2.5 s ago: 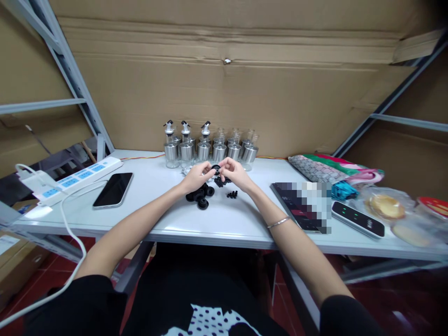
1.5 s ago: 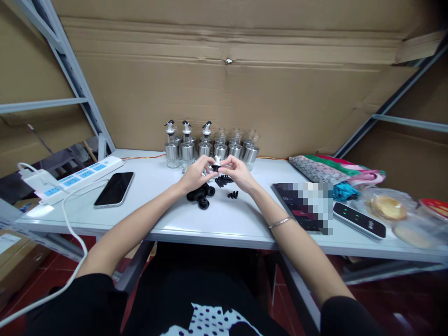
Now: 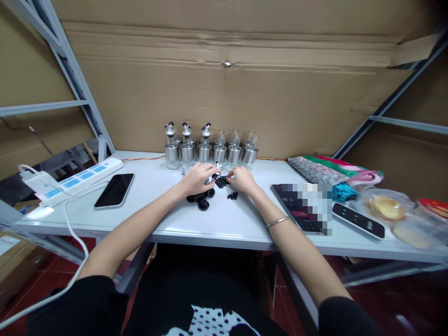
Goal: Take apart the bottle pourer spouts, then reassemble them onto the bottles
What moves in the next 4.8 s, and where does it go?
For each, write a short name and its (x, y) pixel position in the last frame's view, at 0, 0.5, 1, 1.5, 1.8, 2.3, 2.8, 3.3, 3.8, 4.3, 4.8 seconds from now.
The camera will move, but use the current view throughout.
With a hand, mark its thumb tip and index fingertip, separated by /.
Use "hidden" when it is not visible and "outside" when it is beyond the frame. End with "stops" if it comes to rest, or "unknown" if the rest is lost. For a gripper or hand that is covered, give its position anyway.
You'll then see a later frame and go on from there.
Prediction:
steel-sleeved glass bottle: (220, 151) (220, 151) (220, 151) (220, 151) (220, 151) (220, 151) (220, 151) (220, 151) (220, 151) (223, 149) (235, 137)
pourer spout with black stopper: (217, 170) (217, 169) (218, 168) (219, 168) (218, 168) (218, 167) (216, 166) (219, 167) (234, 159) (244, 159) (251, 154)
black spout lever cap: hidden (228, 178) (222, 163) (222, 164) (220, 162) (220, 162) (216, 159) (219, 160) (233, 158) (249, 156) (250, 151)
left hand: (213, 180)/(220, 174) (216, 180)/(221, 173) (215, 180)/(220, 172) (216, 179)/(221, 171) (217, 179)/(222, 171) (217, 178)/(222, 169) (216, 175)/(218, 166) (216, 177)/(220, 168) (218, 155)/(215, 141) (225, 146)/(225, 137) (236, 128)/(237, 121)
right hand: (228, 178)/(228, 180) (229, 179)/(228, 181) (223, 164)/(226, 164) (221, 166)/(225, 166) (220, 166)/(224, 166) (221, 166)/(224, 165) (218, 165)/(218, 164) (223, 158)/(219, 162) (236, 149)/(232, 158) (247, 145)/(246, 158) (257, 140)/(251, 154)

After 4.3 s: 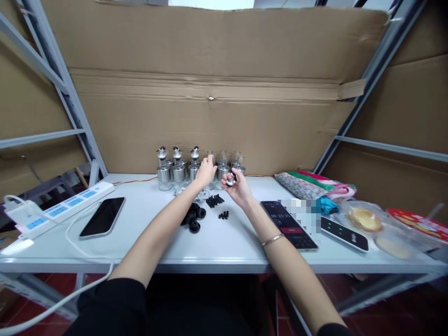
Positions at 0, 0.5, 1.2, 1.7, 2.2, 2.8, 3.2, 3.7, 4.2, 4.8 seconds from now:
steel-sleeved glass bottle: (212, 171) (218, 163) (215, 214) (214, 214) (213, 214) (211, 216) (211, 216) (210, 168) (211, 171) (213, 173)
pourer spout with black stopper: (230, 179) (236, 175) (233, 172) (221, 175) (217, 183) (216, 185) (215, 186) (214, 142) (213, 150) (213, 154)
black spout lever cap: (234, 176) (236, 172) (237, 166) (224, 166) (220, 173) (220, 177) (218, 179) (217, 135) (214, 144) (214, 149)
left hand: (215, 167)/(214, 159) (221, 152)/(221, 147) (220, 201)/(217, 185) (224, 196)/(216, 188) (223, 198)/(211, 189) (223, 198)/(212, 190) (221, 197)/(210, 191) (217, 150)/(211, 144) (214, 158)/(210, 155) (212, 164)/(211, 157)
right hand: (232, 167)/(232, 179) (240, 163)/(237, 175) (232, 166)/(233, 168) (220, 168)/(216, 159) (215, 176)/(213, 170) (215, 182)/(214, 175) (215, 184)/(211, 171) (235, 164)/(231, 158) (232, 168)/(227, 165) (229, 169)/(224, 168)

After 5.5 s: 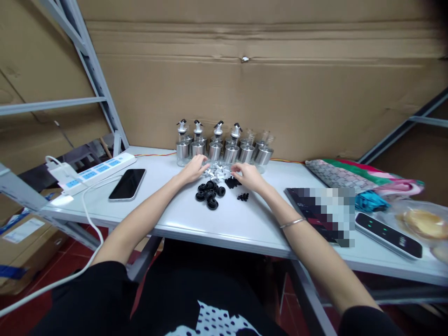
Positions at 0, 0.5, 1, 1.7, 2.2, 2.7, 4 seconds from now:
silver-white pourer spout body: hidden hidden hidden hidden hidden (204, 160) (218, 159)
left hand: (208, 165)/(208, 162) (215, 179)/(213, 164) (213, 176)/(213, 169) (208, 164)/(209, 164) (199, 160)/(200, 162) (202, 158)/(203, 161) (214, 160)/(217, 159)
right hand: (232, 172)/(229, 170) (218, 174)/(218, 177) (218, 176)/(215, 176) (228, 164)/(224, 164) (221, 177)/(219, 173) (221, 174)/(218, 173) (220, 166)/(217, 163)

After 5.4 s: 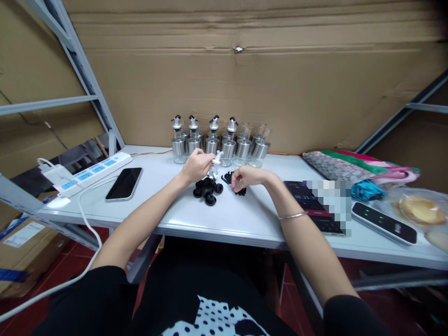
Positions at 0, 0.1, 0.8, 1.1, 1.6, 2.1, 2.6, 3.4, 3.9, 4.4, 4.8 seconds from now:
small black spout plug: hidden hidden (226, 187) (226, 180) (225, 168) (224, 155) (224, 156) (224, 156) (225, 158) (224, 159) hidden
left hand: (213, 160)/(214, 164) (213, 161)/(213, 164) (213, 161)/(213, 165) (213, 162)/(213, 165) (213, 161)/(213, 166) (216, 164)/(211, 170) stops
right hand: (236, 192)/(233, 189) (235, 192)/(233, 189) (228, 186)/(228, 188) (227, 183)/(225, 187) (226, 185)/(224, 186) (224, 156)/(225, 155) (224, 157)/(224, 155) (225, 156)/(222, 156) (224, 156)/(221, 158) (224, 156)/(221, 160) (229, 147)/(221, 158)

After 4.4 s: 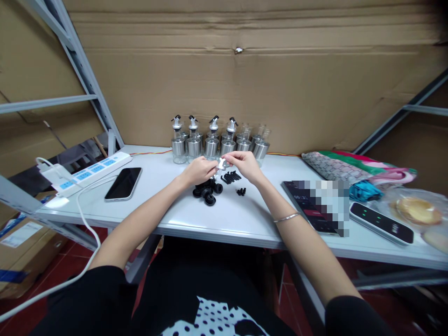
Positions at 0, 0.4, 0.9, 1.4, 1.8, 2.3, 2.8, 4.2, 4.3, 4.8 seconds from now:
silver-white pourer spout body: (221, 163) (222, 161) (222, 162) (221, 162) (229, 154) (228, 158) (219, 172) (217, 173) (219, 170) (225, 160)
left hand: (216, 168)/(213, 173) (217, 166)/(214, 171) (218, 166)/(217, 170) (217, 166)/(217, 170) (217, 178)/(213, 180) (219, 165)/(214, 171) (217, 159)/(214, 161) (216, 158)/(214, 161) (218, 160)/(216, 162) (218, 164)/(222, 164)
right hand: (224, 157)/(221, 160) (228, 147)/(221, 158) (226, 150)/(221, 161) (221, 156)/(218, 161) (229, 148)/(227, 156) (227, 151)/(226, 158) (218, 162)/(216, 169) (216, 166)/(215, 172) (219, 161)/(216, 167) (225, 154)/(223, 160)

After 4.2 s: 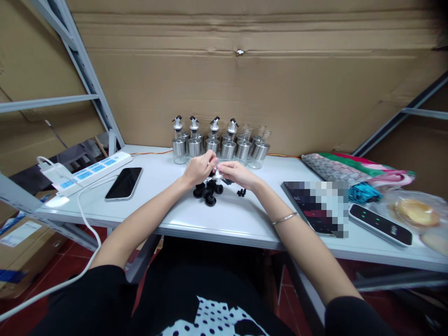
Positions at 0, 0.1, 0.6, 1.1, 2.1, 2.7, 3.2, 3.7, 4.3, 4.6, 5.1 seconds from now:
silver-white pourer spout body: (217, 174) (219, 171) (225, 160) (227, 160) (232, 156) (230, 156) (226, 158) (221, 159) hidden hidden hidden
black ribbed rubber stopper: hidden hidden (218, 165) (221, 162) (225, 161) (227, 162) (225, 164) (221, 163) stops
left hand: (217, 159)/(215, 162) (219, 160)/(216, 163) (218, 165)/(222, 165) (219, 166)/(222, 162) (221, 166)/(221, 162) (222, 169)/(223, 164) (220, 171)/(226, 159) (217, 169)/(221, 158) stops
right hand: (217, 167)/(215, 172) (219, 162)/(217, 168) (226, 155)/(223, 160) (228, 153)/(225, 158) (234, 146)/(231, 152) (229, 149)/(228, 155) (225, 154)/(222, 153) (220, 170)/(216, 155) (220, 171)/(217, 157) stops

